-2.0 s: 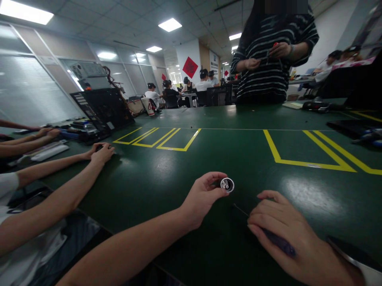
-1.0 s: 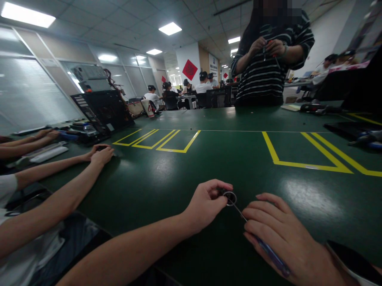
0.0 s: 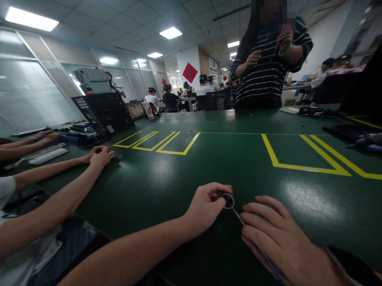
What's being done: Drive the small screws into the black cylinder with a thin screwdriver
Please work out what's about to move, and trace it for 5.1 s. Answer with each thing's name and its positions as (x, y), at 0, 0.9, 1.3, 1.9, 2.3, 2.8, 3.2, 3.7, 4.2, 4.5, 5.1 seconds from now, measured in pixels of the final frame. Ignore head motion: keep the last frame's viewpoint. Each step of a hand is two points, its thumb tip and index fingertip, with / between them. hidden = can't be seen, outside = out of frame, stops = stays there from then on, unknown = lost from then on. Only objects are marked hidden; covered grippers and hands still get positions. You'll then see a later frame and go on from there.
black cylinder with silver rim: (227, 200) (225, 194) (226, 194) (227, 193) (226, 188) (205, 161) stops
thin blue-handled screwdriver: (259, 249) (257, 243) (256, 242) (255, 237) (257, 230) (240, 180) (223, 165) stops
left hand: (226, 201)/(234, 193) (225, 198)/(230, 185) (227, 200)/(230, 185) (229, 198)/(229, 184) (230, 198)/(227, 180) (208, 168)/(208, 158) (212, 166)/(208, 158) (211, 165)/(207, 164) stops
right hand: (251, 236)/(241, 238) (250, 232)/(239, 233) (248, 231)/(238, 231) (247, 230)/(236, 225) (250, 229)/(240, 224) (233, 181)/(230, 184) (222, 160)/(220, 162) (215, 168)/(214, 169) (216, 167)/(215, 167) (217, 167)/(216, 167) (219, 165)/(218, 167)

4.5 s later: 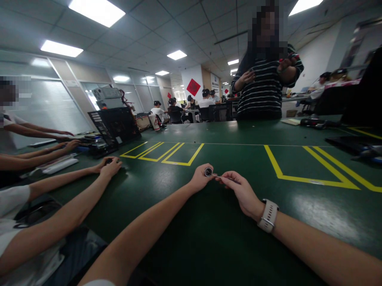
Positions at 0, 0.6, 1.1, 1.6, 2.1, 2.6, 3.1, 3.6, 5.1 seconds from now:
right hand: (222, 178)/(221, 178) (224, 177)/(223, 178) (225, 177)/(223, 179) (226, 177)/(226, 177) (225, 178)/(224, 180) (226, 178)/(225, 179) (227, 178)/(226, 179) (228, 178)/(228, 181) (228, 176)/(227, 178)

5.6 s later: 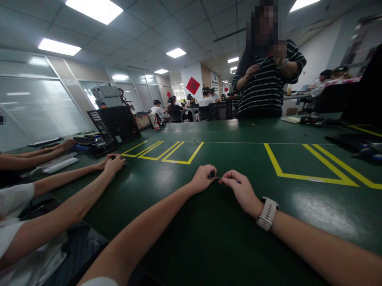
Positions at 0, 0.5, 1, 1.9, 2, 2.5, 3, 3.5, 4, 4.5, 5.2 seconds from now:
right hand: (224, 178)/(223, 181) (228, 175)/(227, 176) (227, 176)/(227, 178) (227, 175)/(226, 177) (227, 175)/(228, 176) (227, 175)/(226, 177) (228, 175)/(228, 176) (229, 176)/(228, 177) (231, 173)/(230, 175) (224, 176)/(223, 179) (228, 174)/(227, 175)

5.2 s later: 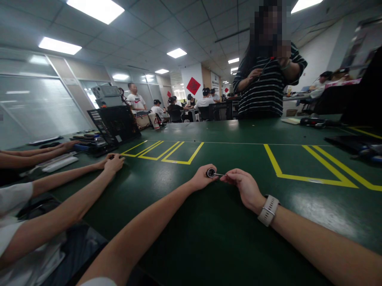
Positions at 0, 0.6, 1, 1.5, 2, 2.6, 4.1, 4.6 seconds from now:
right hand: (228, 175)/(227, 176) (226, 177)/(224, 180) (229, 175)/(228, 176) (224, 179)/(222, 182) (228, 174)/(228, 176) (228, 175)/(228, 176) (226, 176)/(225, 177) (228, 174)/(228, 175)

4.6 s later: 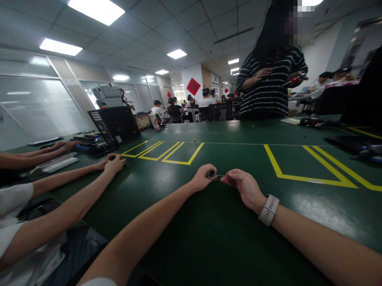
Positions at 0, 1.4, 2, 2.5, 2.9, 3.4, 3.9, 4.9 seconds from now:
left hand: (217, 177)/(215, 176) (215, 176)/(215, 177) (218, 172)/(215, 168) (219, 175)/(216, 168) (220, 175)/(217, 169) (219, 173)/(215, 169) (219, 173)/(215, 169) (217, 180)/(218, 177)

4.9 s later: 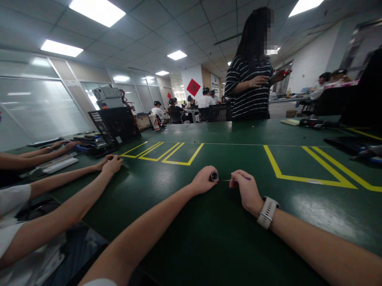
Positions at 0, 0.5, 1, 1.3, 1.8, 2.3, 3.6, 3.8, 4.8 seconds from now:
black cylinder with silver rim: (214, 176) (210, 170) (209, 167) (210, 168) (221, 167) (236, 163) (216, 130) stops
thin blue-handled screwdriver: (235, 180) (236, 180) (237, 178) (237, 180) (236, 181) (236, 181) (237, 180) (236, 180) (246, 176)
left hand: (217, 181)/(217, 178) (219, 174)/(213, 170) (212, 172)/(209, 165) (211, 172)/(213, 165) (217, 170)/(223, 165) (234, 167)/(237, 156) (217, 168)/(218, 172) (223, 184)/(225, 179) (205, 168)/(209, 170)
right hand: (231, 173)/(231, 180) (235, 172)/(235, 179) (236, 171)/(236, 178) (235, 172)/(237, 179) (234, 173)/(236, 180) (233, 173)/(235, 180) (233, 172)/(235, 180) (232, 172)/(235, 180) (244, 162)/(250, 170)

